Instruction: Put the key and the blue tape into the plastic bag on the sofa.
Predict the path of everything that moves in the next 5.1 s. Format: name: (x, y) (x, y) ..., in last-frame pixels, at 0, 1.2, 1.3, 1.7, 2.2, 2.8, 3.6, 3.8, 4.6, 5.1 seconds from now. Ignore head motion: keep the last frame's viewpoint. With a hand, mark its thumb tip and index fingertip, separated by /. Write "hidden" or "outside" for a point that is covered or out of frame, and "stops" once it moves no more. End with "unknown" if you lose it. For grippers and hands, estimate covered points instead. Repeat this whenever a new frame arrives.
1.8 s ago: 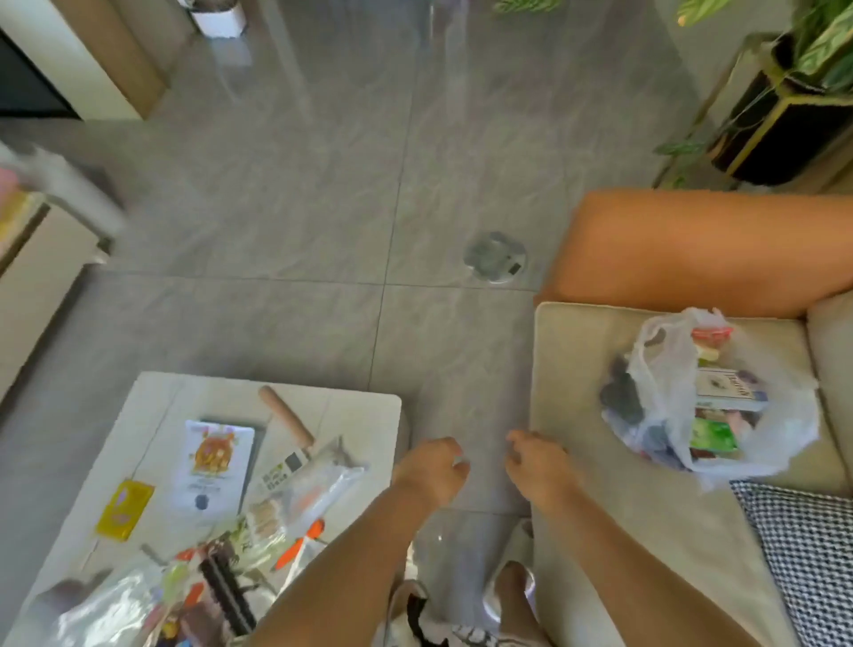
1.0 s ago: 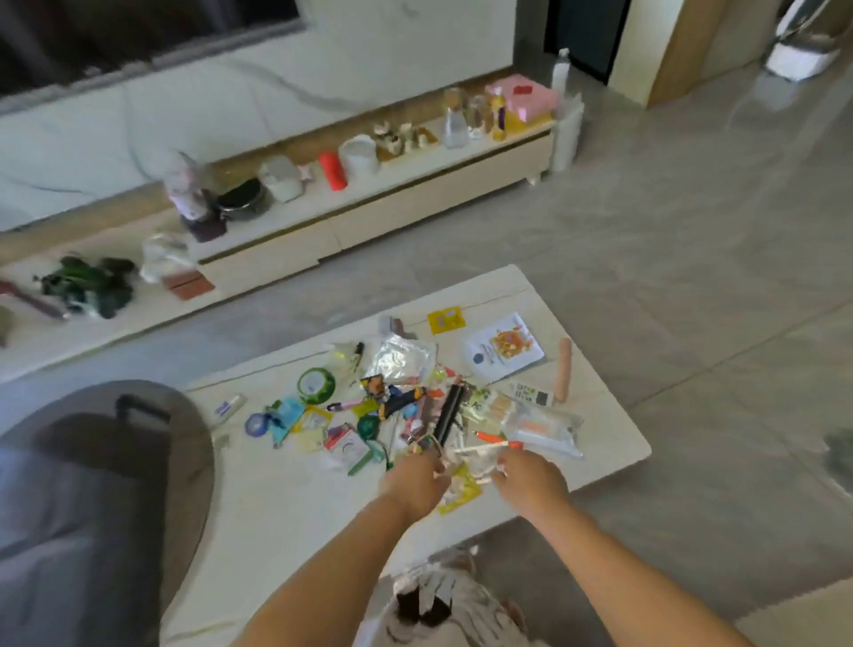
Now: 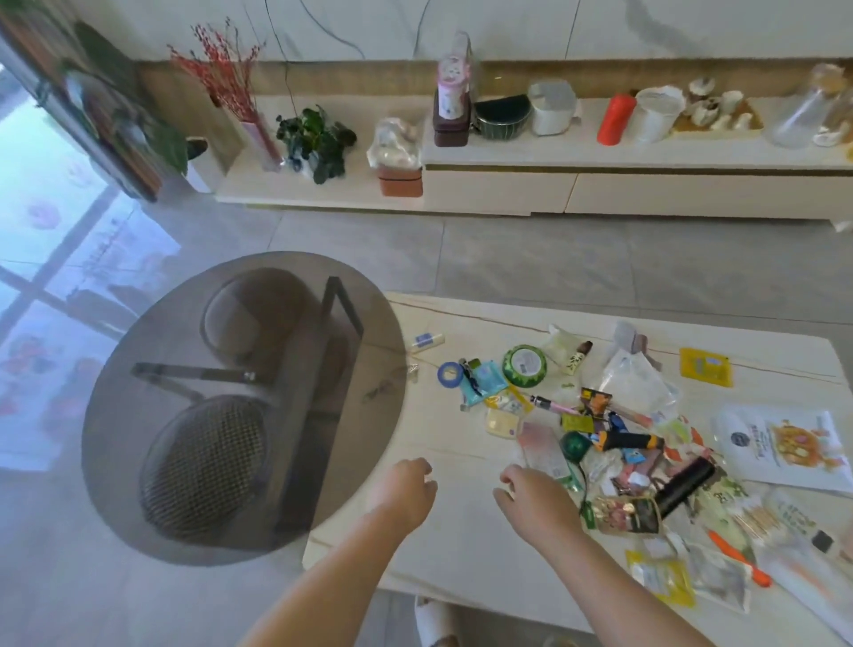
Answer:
silver hair clip: (409, 371) (407, 373) (409, 373) (450, 399) (435, 400) (467, 404) (467, 404) (467, 404) (471, 394) (473, 375)
metal key clasp: (378, 391) (378, 391) (378, 391) (378, 391) (378, 391) (378, 391) (417, 414) (431, 424) (443, 413) (430, 343)
left hand: (431, 474)/(429, 461) (397, 405)/(388, 382) (396, 405)/(387, 382) (396, 411)/(387, 390) (392, 425)/(391, 404) (380, 418)/(375, 399) (378, 418)/(377, 398) (392, 426)/(395, 412) (441, 409)/(431, 410) (439, 343)/(424, 335)
right hand: (497, 479)/(500, 470) (413, 366)/(412, 357) (416, 367)/(413, 361) (452, 392)/(451, 386) (438, 420)/(431, 405) (393, 415)/(387, 392) (434, 443)/(438, 436) (456, 440)/(447, 438) (464, 395)/(470, 389) (456, 375)/(466, 370)

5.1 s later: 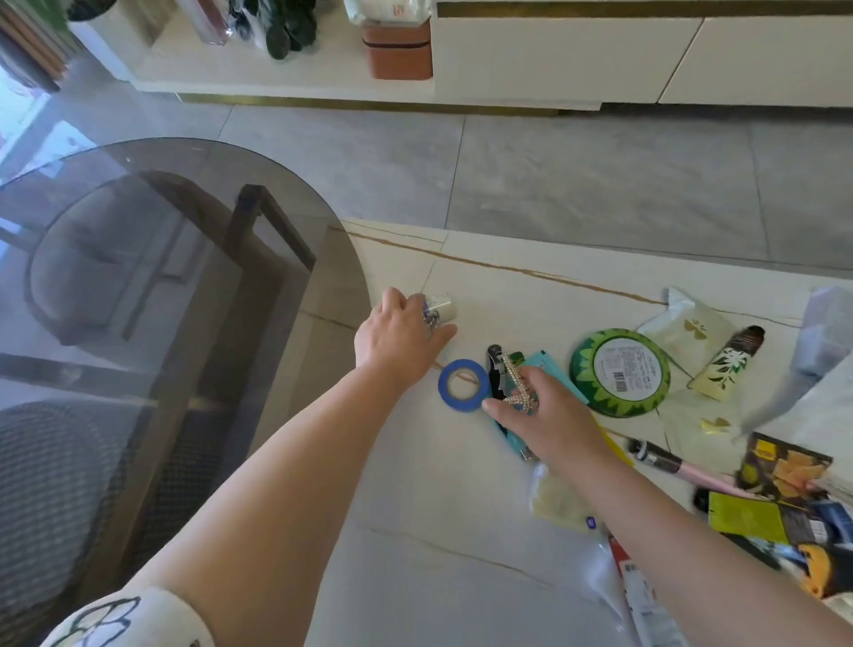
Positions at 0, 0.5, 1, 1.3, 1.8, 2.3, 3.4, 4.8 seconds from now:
silver hair clip: (517, 384) (479, 361) (476, 388) (536, 436) outside hidden hidden hidden
metal key clasp: (432, 313) (442, 363) (435, 428) (429, 459) outside hidden hidden hidden
small white bottle with blue label: (441, 307) (431, 339) (420, 419) (415, 448) outside hidden hidden hidden
blue tape roll: (462, 384) (460, 381) (471, 425) (510, 457) outside hidden hidden hidden
left hand: (450, 319)/(420, 298) (424, 367)/(403, 348) (439, 441)/(412, 452) (440, 489)/(414, 487) outside unknown
right hand: (485, 395)/(504, 378) (472, 364)/(481, 343) (492, 401)/(491, 390) (525, 456)/(535, 464) outside unknown

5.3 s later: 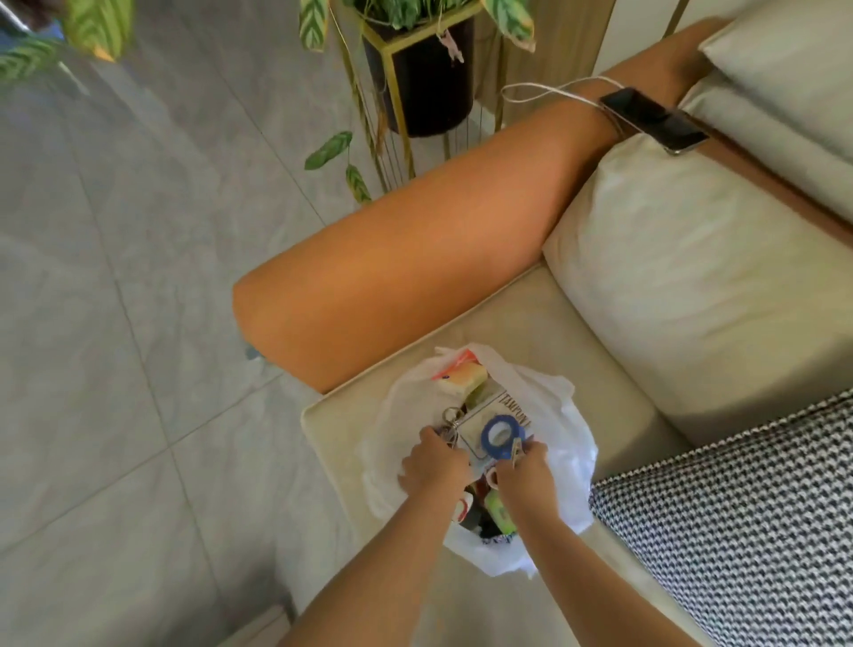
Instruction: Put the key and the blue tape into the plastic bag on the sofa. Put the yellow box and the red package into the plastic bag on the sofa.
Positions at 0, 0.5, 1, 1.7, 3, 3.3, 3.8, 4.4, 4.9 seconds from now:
silver hair clip: (507, 464) (493, 482) (490, 497) stops
metal key clasp: (449, 426) (457, 481) hidden hidden hidden hidden hidden hidden hidden
small white bottle with blue label: (453, 447) (433, 443) stops
blue tape roll: (503, 436) (506, 419) stops
left hand: (455, 446)/(435, 433) (465, 495)/(453, 465) outside/(383, 627) outside outside outside outside outside outside
right hand: (510, 465)/(520, 449) (483, 491)/(494, 473) (424, 638)/(421, 610) outside outside outside outside outside outside

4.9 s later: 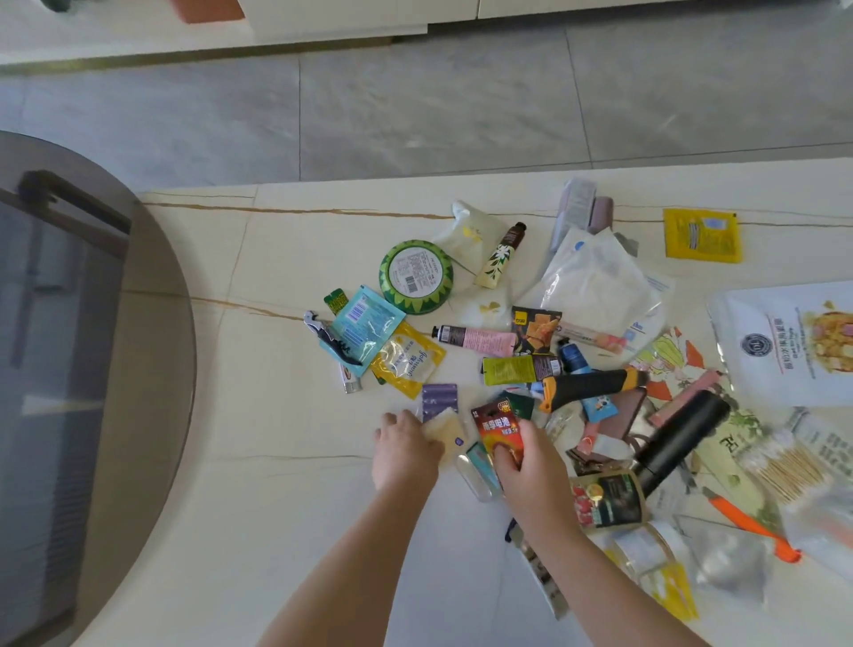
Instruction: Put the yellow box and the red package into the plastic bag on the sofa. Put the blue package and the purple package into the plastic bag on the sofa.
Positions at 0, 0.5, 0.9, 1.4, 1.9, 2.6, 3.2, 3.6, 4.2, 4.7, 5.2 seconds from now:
pale yellow box: (445, 435) (425, 461) (442, 513) outside hidden hidden hidden hidden outside outside outside
red battery package: (498, 430) (500, 451) (563, 527) outside hidden hidden hidden hidden outside outside outside
left hand: (436, 436)/(415, 420) (420, 470)/(403, 456) (444, 531)/(420, 486) outside unknown
right hand: (496, 440)/(507, 419) (501, 447)/(516, 427) (564, 534)/(578, 498) outside unknown

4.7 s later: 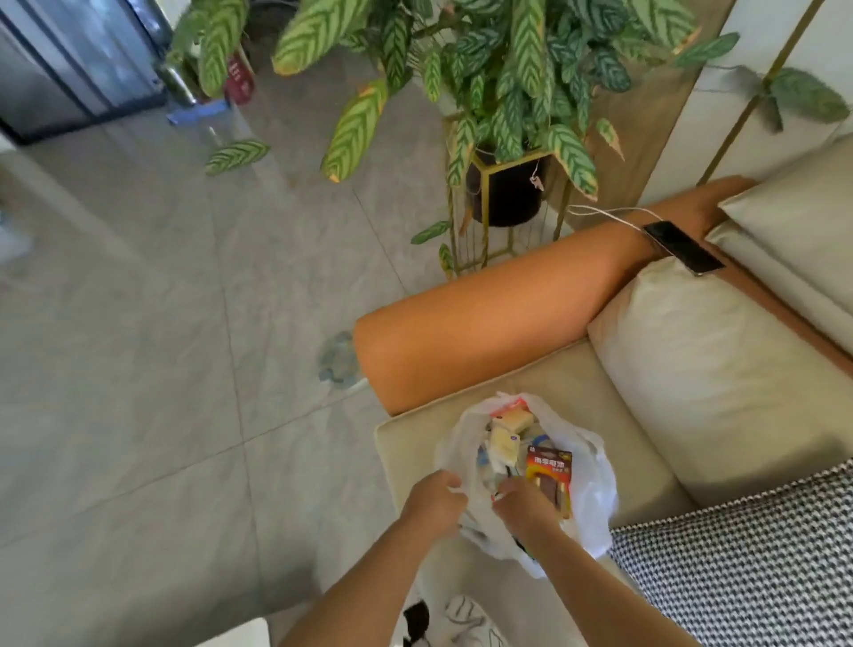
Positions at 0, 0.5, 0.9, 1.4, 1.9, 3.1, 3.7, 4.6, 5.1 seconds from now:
left hand: (465, 494)/(458, 481) outside outside outside outside outside outside outside outside
right hand: (500, 499)/(500, 489) outside outside outside outside outside outside outside outside

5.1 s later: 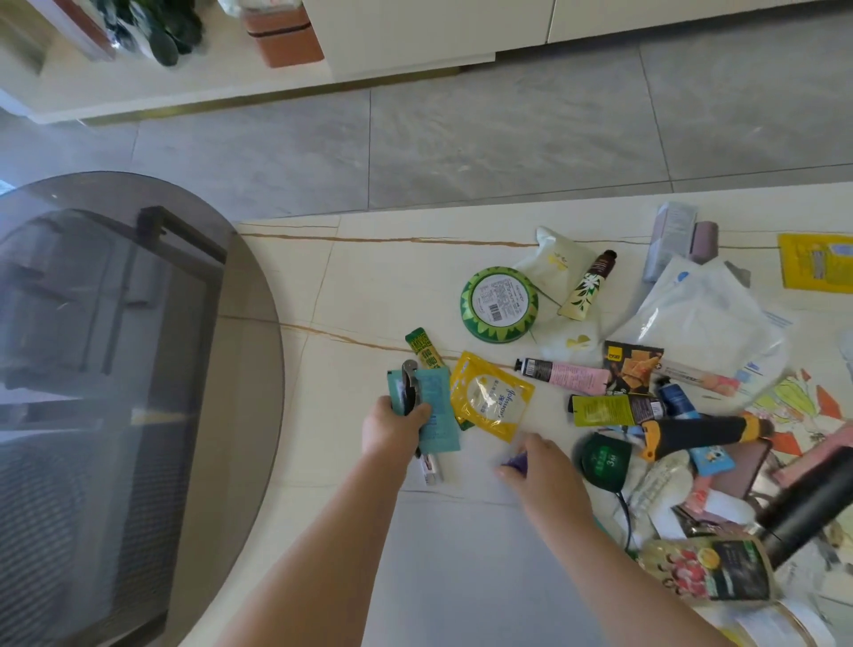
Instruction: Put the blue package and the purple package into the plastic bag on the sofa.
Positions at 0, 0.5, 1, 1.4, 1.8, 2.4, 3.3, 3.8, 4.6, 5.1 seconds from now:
light blue packet: (428, 410) (370, 511) (341, 542) (350, 546) (386, 560) hidden hidden hidden hidden hidden
black corkscrew: (408, 391) (350, 486) (325, 517) (334, 519) (364, 526) outside hidden hidden hidden hidden
purple blister pack: (517, 463) (463, 484) (414, 452) (435, 468) (486, 511) outside hidden hidden hidden hidden
silver nail clipper: (431, 468) (431, 468) (372, 472) (391, 492) (463, 560) hidden hidden hidden hidden hidden
left hand: (425, 405)/(412, 405) (369, 509)/(354, 508) (341, 541)/(329, 538) (349, 544)/(335, 543) (384, 560)/(367, 546) unknown
right hand: (501, 459)/(516, 456) (443, 485)/(457, 478) (401, 458)/(420, 443) (424, 474)/(441, 459) (469, 524)/(480, 494) unknown

